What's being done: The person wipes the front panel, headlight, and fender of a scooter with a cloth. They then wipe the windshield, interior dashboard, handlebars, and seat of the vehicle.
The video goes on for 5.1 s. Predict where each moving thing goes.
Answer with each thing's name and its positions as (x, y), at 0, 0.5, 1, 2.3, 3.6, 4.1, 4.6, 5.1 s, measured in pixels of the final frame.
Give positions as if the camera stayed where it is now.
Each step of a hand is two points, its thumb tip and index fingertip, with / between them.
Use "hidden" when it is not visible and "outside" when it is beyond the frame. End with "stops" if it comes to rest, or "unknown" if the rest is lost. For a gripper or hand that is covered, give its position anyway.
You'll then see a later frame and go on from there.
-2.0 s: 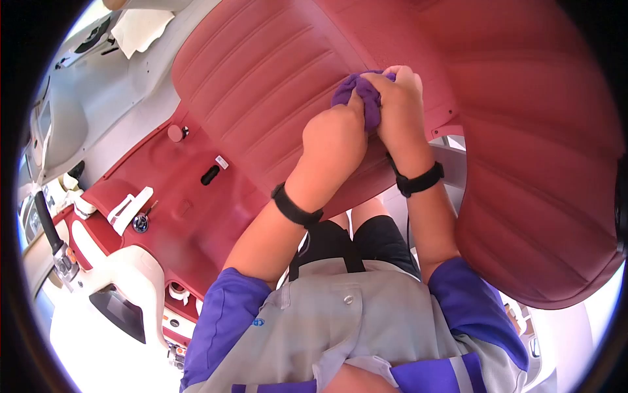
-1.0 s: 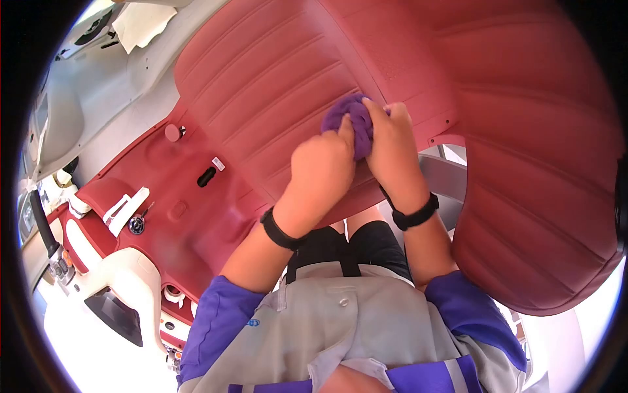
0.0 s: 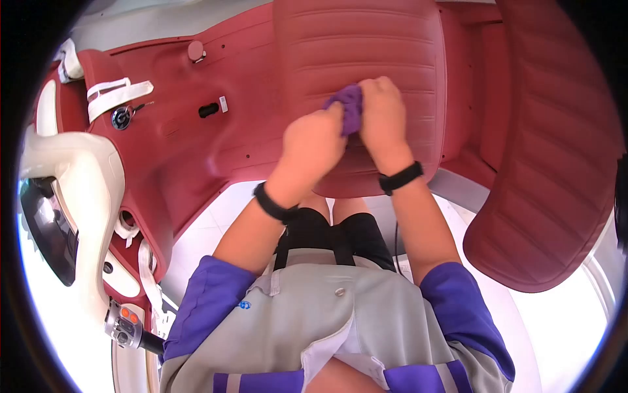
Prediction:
purple cloth: (347, 107) (309, 98) (280, 100) (255, 105) (264, 119) (314, 131) (396, 159) (384, 155)
left hand: (337, 132)/(336, 113) (294, 128)/(296, 97) (287, 118)/(280, 103) (253, 126)/(252, 114) (269, 135)/(264, 124) (308, 147)/(306, 121) (373, 157)/(394, 143) (354, 150)/(373, 142)
right hand: (363, 96)/(364, 93) (332, 90)/(323, 72) (287, 84)/(285, 80) (280, 88)/(266, 80) (283, 110)/(277, 103) (332, 132)/(325, 110) (412, 159)/(414, 143) (401, 156)/(402, 139)

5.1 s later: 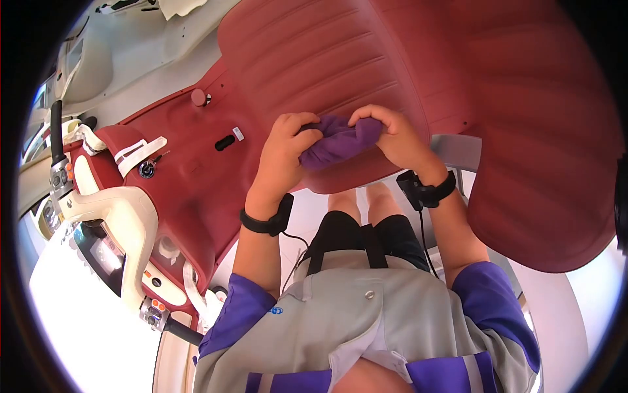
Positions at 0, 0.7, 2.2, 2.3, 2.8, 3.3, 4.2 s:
purple cloth: (339, 140) (355, 116) (388, 110) (381, 115) (391, 112) (401, 99) (391, 118)
left hand: (309, 145)/(319, 132) (337, 118)/(344, 101) (371, 115)/(380, 92) (361, 124)/(373, 97) (375, 117)/(381, 94) (382, 90)/(388, 79) (366, 133)/(381, 106)
right hand: (360, 135)/(352, 118) (363, 102)/(355, 96) (400, 102)/(394, 89) (391, 107)/(384, 94) (404, 100)/(395, 87) (408, 95)/(404, 81) (407, 108)/(404, 92)

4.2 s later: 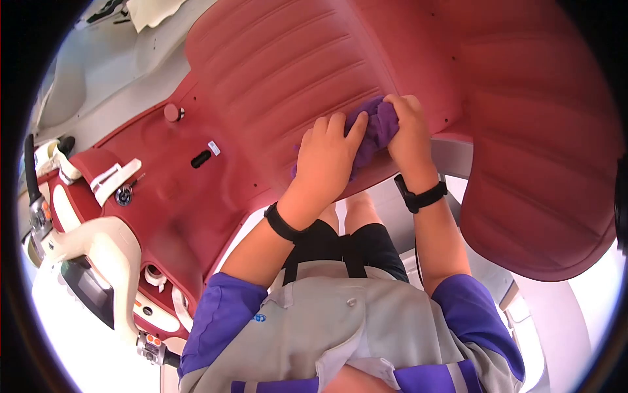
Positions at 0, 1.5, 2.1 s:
purple cloth: (374, 128) (230, 149) (246, 160)
left hand: (348, 146)/(363, 116) (222, 168)/(218, 149) (235, 172)/(235, 153)
right hand: (390, 115)/(387, 98) (234, 121)/(236, 121) (247, 145)/(250, 133)

